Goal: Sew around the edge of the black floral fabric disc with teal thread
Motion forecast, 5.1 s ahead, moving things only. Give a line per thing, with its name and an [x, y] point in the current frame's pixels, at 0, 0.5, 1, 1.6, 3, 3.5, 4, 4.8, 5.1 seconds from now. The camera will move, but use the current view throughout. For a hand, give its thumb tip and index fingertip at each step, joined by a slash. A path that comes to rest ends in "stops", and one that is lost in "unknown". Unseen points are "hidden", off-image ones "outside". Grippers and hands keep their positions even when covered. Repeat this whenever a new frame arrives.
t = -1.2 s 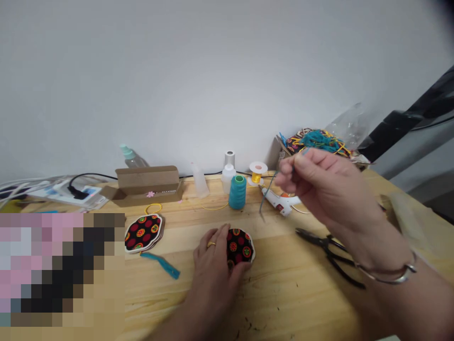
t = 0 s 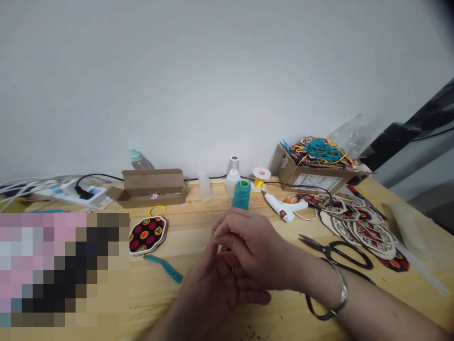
teal thread strand: [219, 246] [221, 237] [230, 270] [248, 231] [232, 302] [229, 300] [230, 301] [227, 306] [223, 295]
left hand: [224, 236]/[258, 262] [239, 246]/[245, 254] [236, 239]/[245, 246] [239, 244]/[251, 259] [238, 243]/[240, 247] [243, 244]/[243, 250] [243, 248]/[242, 266] [243, 246]/[239, 264] [244, 248]/[243, 257]
right hand: [224, 236]/[220, 247] [237, 271]/[237, 279] [243, 336]/outside [264, 239]/[259, 244] outside [245, 280]/[252, 294] [238, 247]/[235, 254] [237, 238]/[238, 243] [255, 201]/[254, 209]

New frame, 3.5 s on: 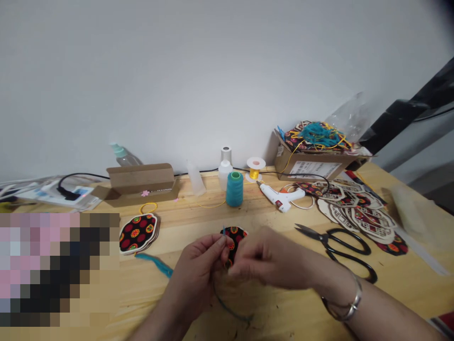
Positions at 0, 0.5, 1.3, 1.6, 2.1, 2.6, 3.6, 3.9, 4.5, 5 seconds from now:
large black scissors: [334, 246] [334, 246] [334, 246] [334, 246] [334, 246] [334, 246] [319, 259] [273, 258] [273, 258] [268, 258]
left hand: [233, 239]/[234, 244] [233, 242]/[233, 261] [233, 241]/[229, 260] [234, 243]/[234, 252] [229, 244]/[230, 251] [227, 241]/[229, 250] [226, 239]/[229, 244] [226, 236]/[230, 243] [225, 236]/[229, 241] [232, 239]/[236, 246]
right hand: [234, 277]/[243, 290] [227, 243]/[225, 249] [226, 233]/[229, 238] [244, 194]/[244, 202] [234, 153]/[230, 162] [253, 140]/[253, 151] [333, 272]/[314, 255] [271, 283]/[263, 259] [263, 279]/[275, 272] [254, 279]/[264, 276]

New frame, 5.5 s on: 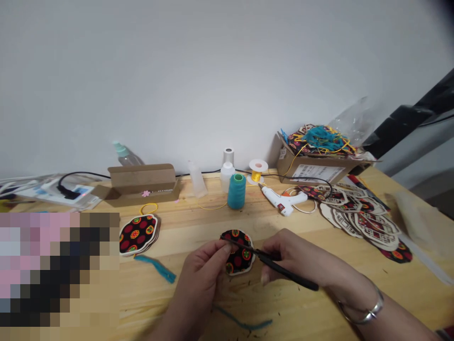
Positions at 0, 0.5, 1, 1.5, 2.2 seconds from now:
teal thread strand: [216, 307] [218, 308] [218, 309] [220, 307] [224, 297]
large black scissors: [272, 262] [310, 282] [329, 272] [348, 261] [348, 261]
left hand: [236, 245]/[241, 247] [222, 235]/[229, 241] [200, 228]/[234, 231] [211, 233]/[229, 224] [235, 244]/[244, 240]
right hand: [258, 281]/[267, 282] [323, 290]/[321, 285] [308, 242]/[303, 239] [223, 261]/[223, 255] [233, 242]/[235, 246]

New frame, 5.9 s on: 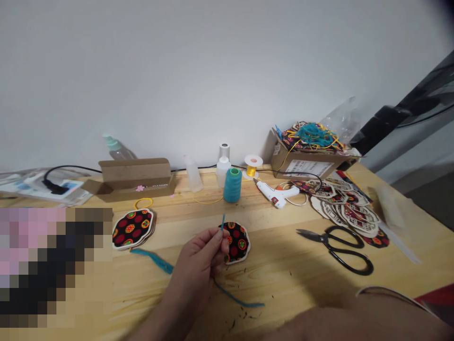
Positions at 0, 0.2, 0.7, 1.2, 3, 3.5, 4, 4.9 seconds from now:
teal thread strand: [216, 282] [216, 283] [216, 283] hidden [210, 270] [208, 273] [206, 274] [218, 276]

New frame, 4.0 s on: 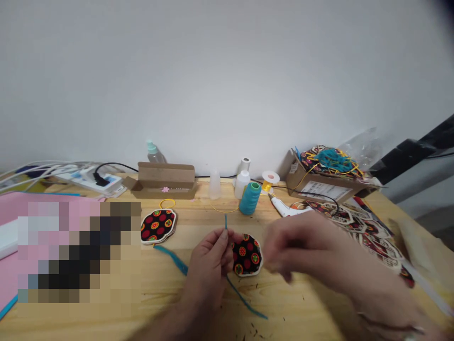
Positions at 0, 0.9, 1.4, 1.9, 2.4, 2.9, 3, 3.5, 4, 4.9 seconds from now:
teal thread strand: [228, 279] [238, 284] [238, 282] [239, 284] [238, 282] [238, 282] [238, 282] [239, 282] [238, 280] [261, 234]
left hand: [233, 230]/[235, 235] [246, 238]/[246, 245] [245, 238]/[243, 246] [244, 239]/[245, 248] [246, 239]/[251, 252] [243, 241]/[246, 260] [246, 242]/[247, 263] [246, 245]/[247, 262] [245, 243]/[245, 258] [249, 244]/[252, 243]
right hand: [260, 257]/[258, 261] [247, 234]/[244, 234] [238, 256]/[236, 248] [246, 237]/[242, 238] [245, 235]/[242, 242] [245, 232]/[245, 244] [246, 232]/[245, 244] [247, 231]/[249, 243] [253, 222]/[242, 239] [286, 211]/[282, 222]

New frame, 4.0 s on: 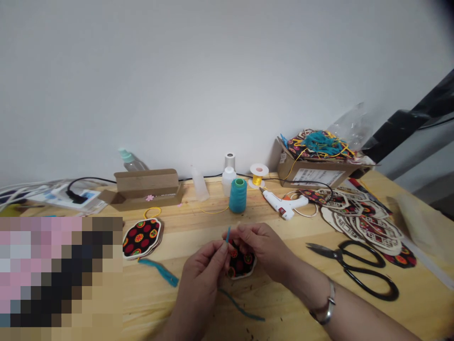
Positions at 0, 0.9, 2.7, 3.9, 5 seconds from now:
teal thread strand: [222, 290] [244, 236] [224, 296] [225, 310] [223, 312]
left hand: [229, 247]/[231, 263] [234, 248]/[238, 245] [231, 245]/[233, 251] [236, 250]/[238, 258] [232, 247]/[233, 249]
right hand: [235, 224]/[227, 243] [265, 208]/[263, 221] unknown

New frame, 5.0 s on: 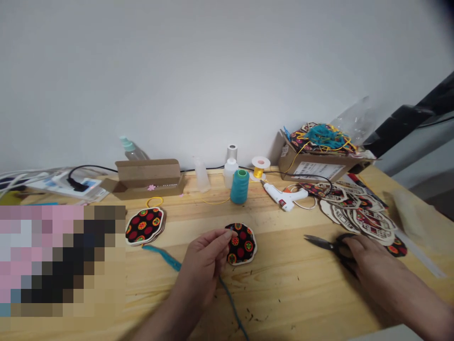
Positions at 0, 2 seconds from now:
large black scissors: [342, 253] [279, 252]
right hand: [357, 256]/[340, 246] [258, 265]/[273, 269]

